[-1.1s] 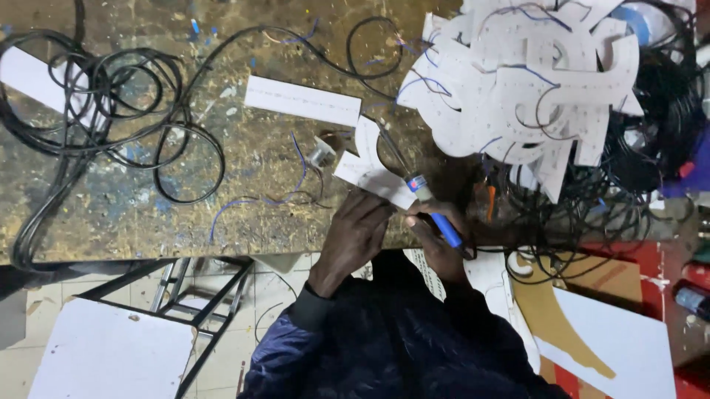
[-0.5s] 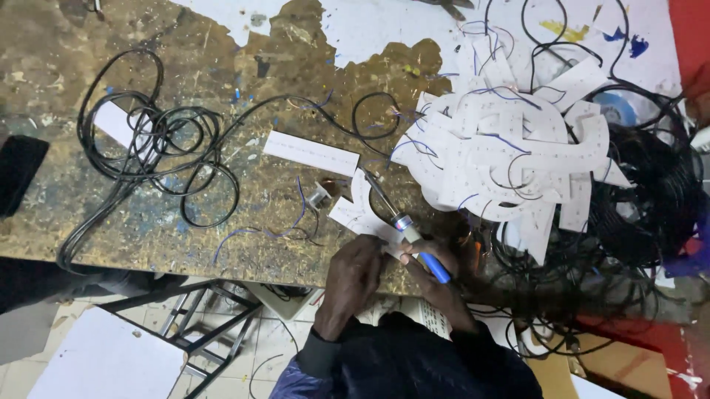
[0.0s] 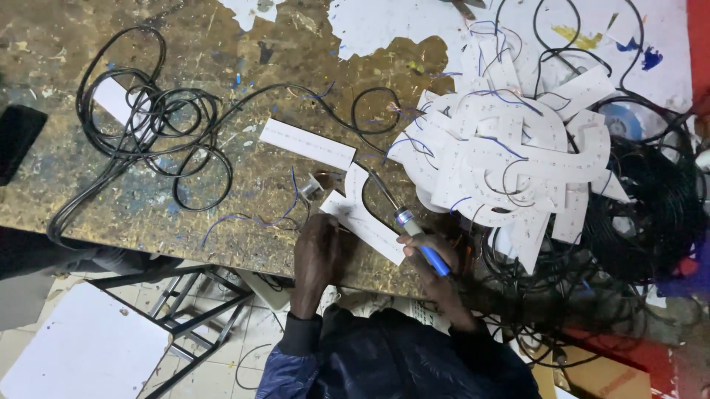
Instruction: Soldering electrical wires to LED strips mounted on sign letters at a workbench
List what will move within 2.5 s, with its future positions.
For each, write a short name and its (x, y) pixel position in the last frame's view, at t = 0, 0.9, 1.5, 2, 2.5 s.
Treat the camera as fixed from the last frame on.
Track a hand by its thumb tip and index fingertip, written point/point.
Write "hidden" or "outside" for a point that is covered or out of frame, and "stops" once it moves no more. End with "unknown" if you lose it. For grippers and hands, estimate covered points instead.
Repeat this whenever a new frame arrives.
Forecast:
blue-handled soldering iron: (410, 225) (398, 208) (367, 192) (359, 194) (395, 209)
white r-shaped sign letter with LED strip: (361, 217) (357, 217) (344, 204) (342, 203) (353, 218)
short thin wire piece: hidden hidden (328, 230) (334, 223) (314, 216)
left hand: (337, 229)/(337, 224) (336, 230)/(334, 231) (342, 224)/(330, 228) (346, 222)/(335, 221) (320, 219)/(326, 218)
right hand: (400, 249)/(403, 244) (383, 236)/(388, 231) (350, 220)/(353, 215) (348, 219)/(349, 214) (397, 242)/(396, 218)

